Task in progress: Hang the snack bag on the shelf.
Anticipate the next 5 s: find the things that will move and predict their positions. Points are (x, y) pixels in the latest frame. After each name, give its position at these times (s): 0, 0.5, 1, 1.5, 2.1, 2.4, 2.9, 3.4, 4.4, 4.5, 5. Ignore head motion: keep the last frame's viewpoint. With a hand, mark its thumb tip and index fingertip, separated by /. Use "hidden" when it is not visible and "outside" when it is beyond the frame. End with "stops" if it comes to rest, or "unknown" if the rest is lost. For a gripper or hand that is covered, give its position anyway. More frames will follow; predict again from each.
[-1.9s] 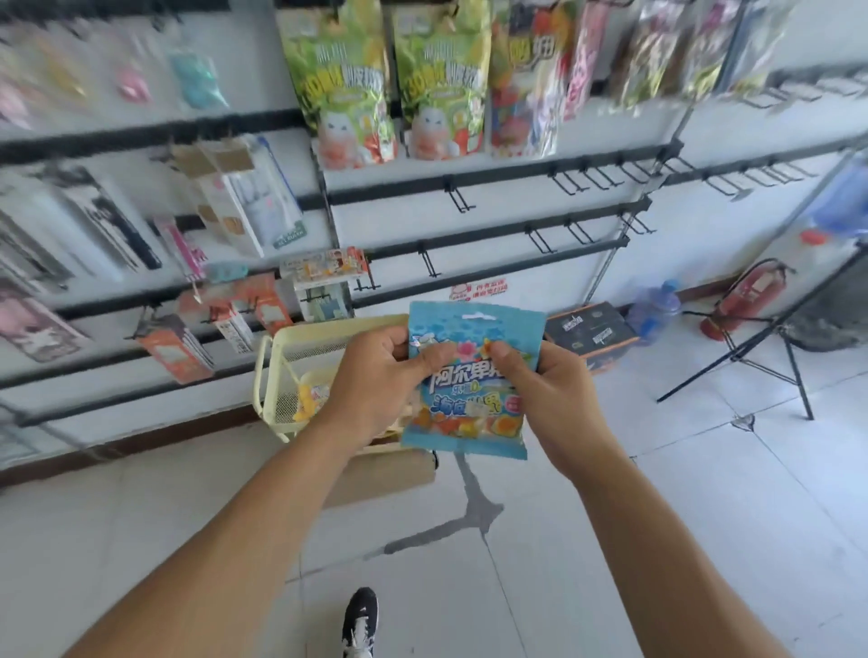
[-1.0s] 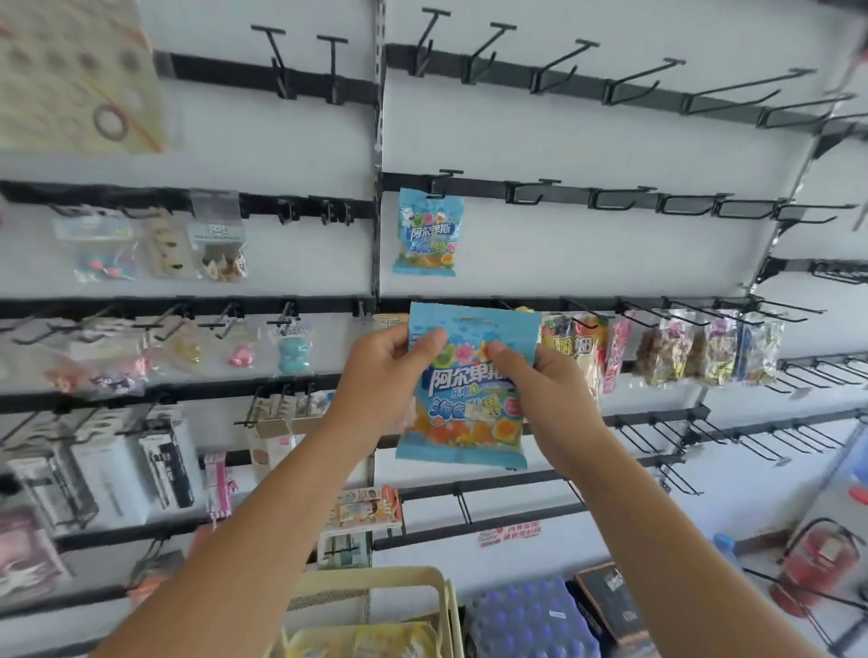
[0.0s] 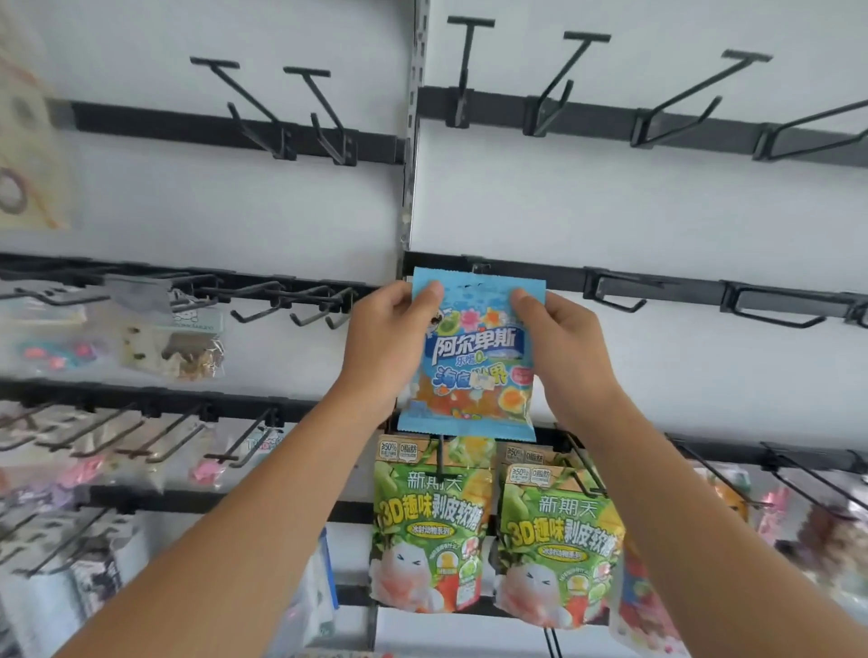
blue candy bag: (473, 354) (470, 347) (467, 341) (465, 330) (454, 332) (454, 332) (454, 332) hidden hidden hidden hidden
left hand: (436, 284)/(437, 316) (438, 286)/(437, 316) (442, 305)/(420, 294) (438, 361)/(429, 336) (385, 456)/(382, 419) (310, 613)/(323, 552) outside outside outside outside outside
right hand: (513, 291)/(499, 316) (503, 290)/(493, 312) (504, 302)/(512, 313) (500, 301)/(512, 314) (478, 437)/(490, 407) (397, 598)/(414, 545) outside outside outside outside outside

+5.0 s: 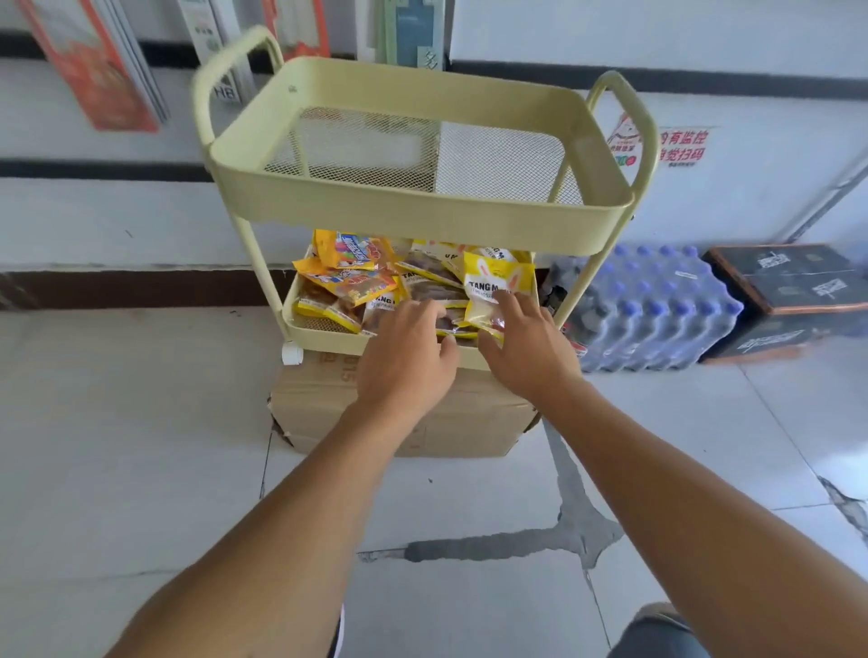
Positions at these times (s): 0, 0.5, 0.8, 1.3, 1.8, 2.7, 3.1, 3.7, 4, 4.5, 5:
yellow gummy bear bag: (494, 286) (503, 286) (501, 291) (447, 278) (417, 314) (498, 420) (524, 458) (710, 482) hidden hidden hidden
left hand: (447, 331)/(441, 309) (435, 325)/(431, 299) (433, 323)/(429, 295) (432, 302)/(426, 313) (419, 307)/(421, 320) (513, 392)/(532, 391) (540, 407)/(549, 433) outside unknown
right hand: (485, 330)/(497, 291) (457, 308)/(488, 277) (467, 311)/(480, 286) (455, 302)/(450, 280) (407, 356)/(418, 335) (563, 400)/(545, 405) (601, 427)/(568, 427) outside unknown

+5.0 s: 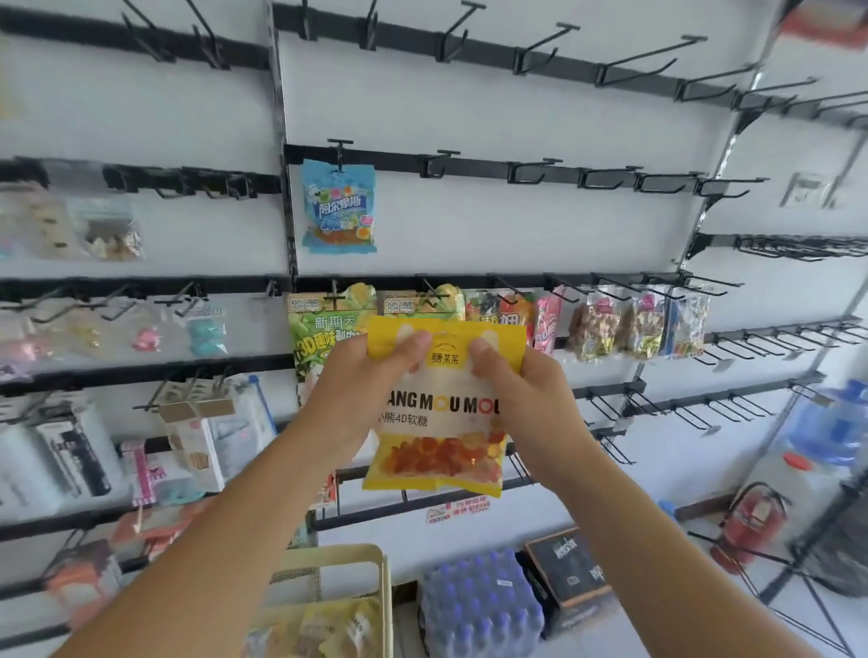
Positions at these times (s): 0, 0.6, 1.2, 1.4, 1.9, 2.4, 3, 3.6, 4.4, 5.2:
yellow gummy bear bag: (441, 404) (535, 274) (567, 205) (563, 205) (556, 212) (534, 209) (528, 209) (528, 206) (511, 207) hidden
left hand: (427, 329)/(417, 371) (512, 229)/(512, 257) (543, 167)/(543, 187) (541, 167)/(540, 183) (528, 177)/(529, 187) (511, 177)/(508, 184) (503, 176)/(505, 190) (499, 202)/(487, 183) (397, 320)/(390, 305) (332, 605)/(323, 574)
right hand: (474, 338)/(468, 373) (549, 239)/(549, 257) (569, 172)/(574, 190) (561, 174)/(568, 188) (557, 175)/(563, 189) (540, 181)/(539, 195) (534, 180)/(534, 195) (546, 190)/(551, 178) (442, 316)/(441, 291) (395, 595)/(385, 547)

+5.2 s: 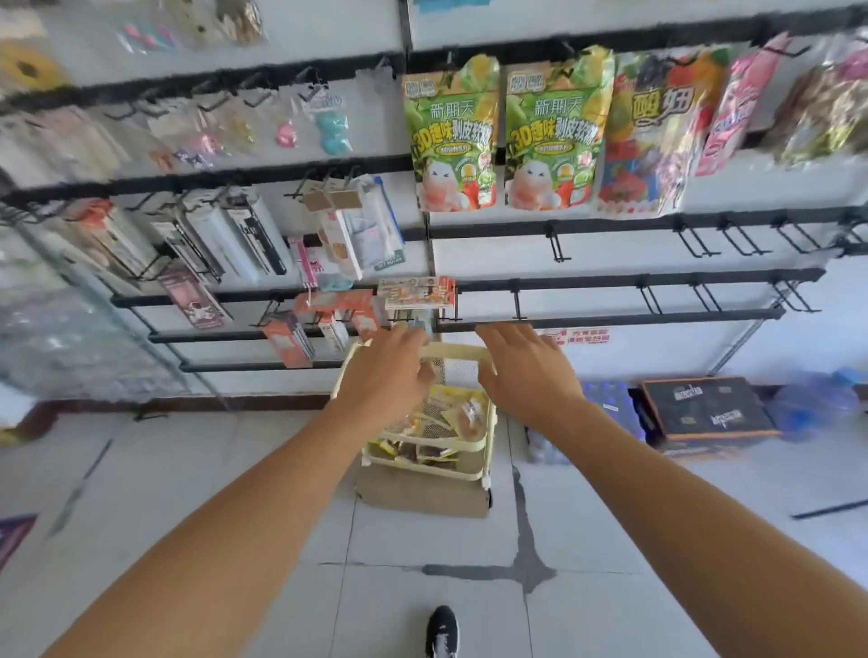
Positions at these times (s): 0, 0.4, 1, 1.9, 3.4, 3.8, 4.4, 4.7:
orange candy bag: hidden hidden (351, 395) hidden (389, 422) (385, 443) (410, 486) (429, 504)
left hand: (430, 357)/(424, 337) (404, 393)/(404, 377) (363, 437)/(366, 429) (387, 481)/(389, 473) (369, 463)/(368, 452) (376, 455)/(374, 460) (403, 485)/(410, 488) (422, 500)/(430, 508)
right hand: (484, 361)/(480, 325) (449, 391)/(451, 362) (397, 456)/(406, 437) (411, 500)/(420, 483) (390, 440)/(395, 429) (388, 453)/(388, 447) (415, 509)/(425, 492) (436, 506)/(431, 500)

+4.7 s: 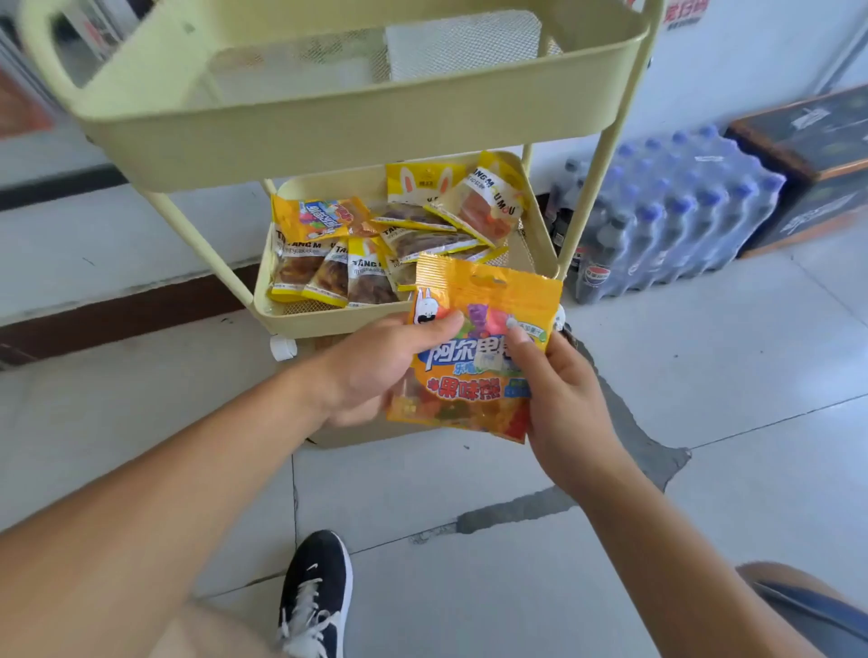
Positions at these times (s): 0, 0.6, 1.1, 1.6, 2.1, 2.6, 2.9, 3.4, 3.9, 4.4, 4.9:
orange candy bag: (475, 349) (588, 404) hidden hidden hidden hidden hidden hidden hidden hidden hidden
left hand: (465, 318)/(491, 340) (557, 340)/(570, 367) unknown
right hand: (512, 327)/(487, 322) (627, 373)/(600, 383) unknown

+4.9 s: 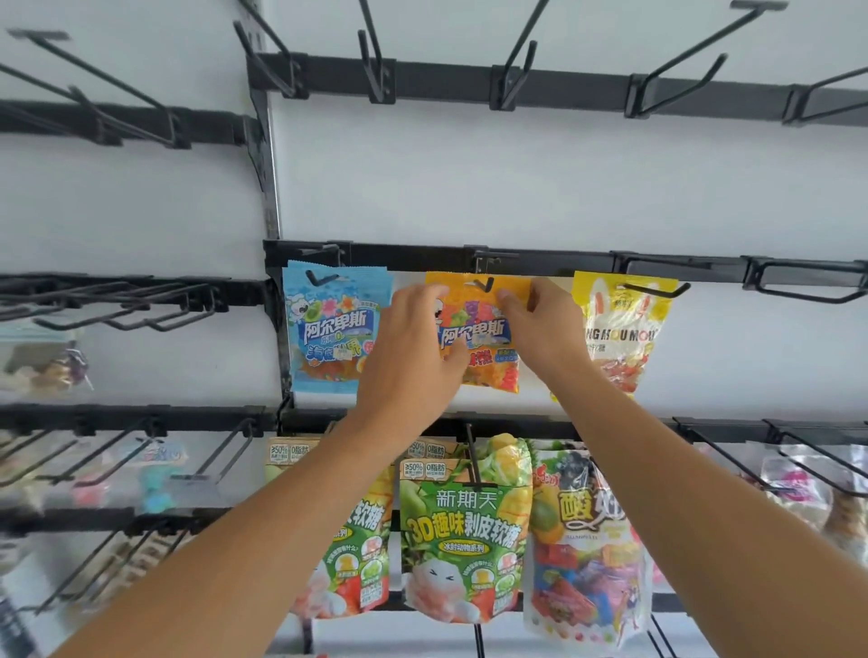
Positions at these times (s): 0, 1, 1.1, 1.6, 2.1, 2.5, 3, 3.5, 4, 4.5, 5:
left hand: (461, 333)/(444, 286) (410, 401)/(409, 352) (388, 422)/(390, 368) outside/(218, 624) outside outside outside outside outside outside outside
right hand: (509, 284)/(518, 308) (476, 362)/(494, 322) (455, 401)/(469, 353) outside/(280, 629) outside outside outside outside outside outside outside

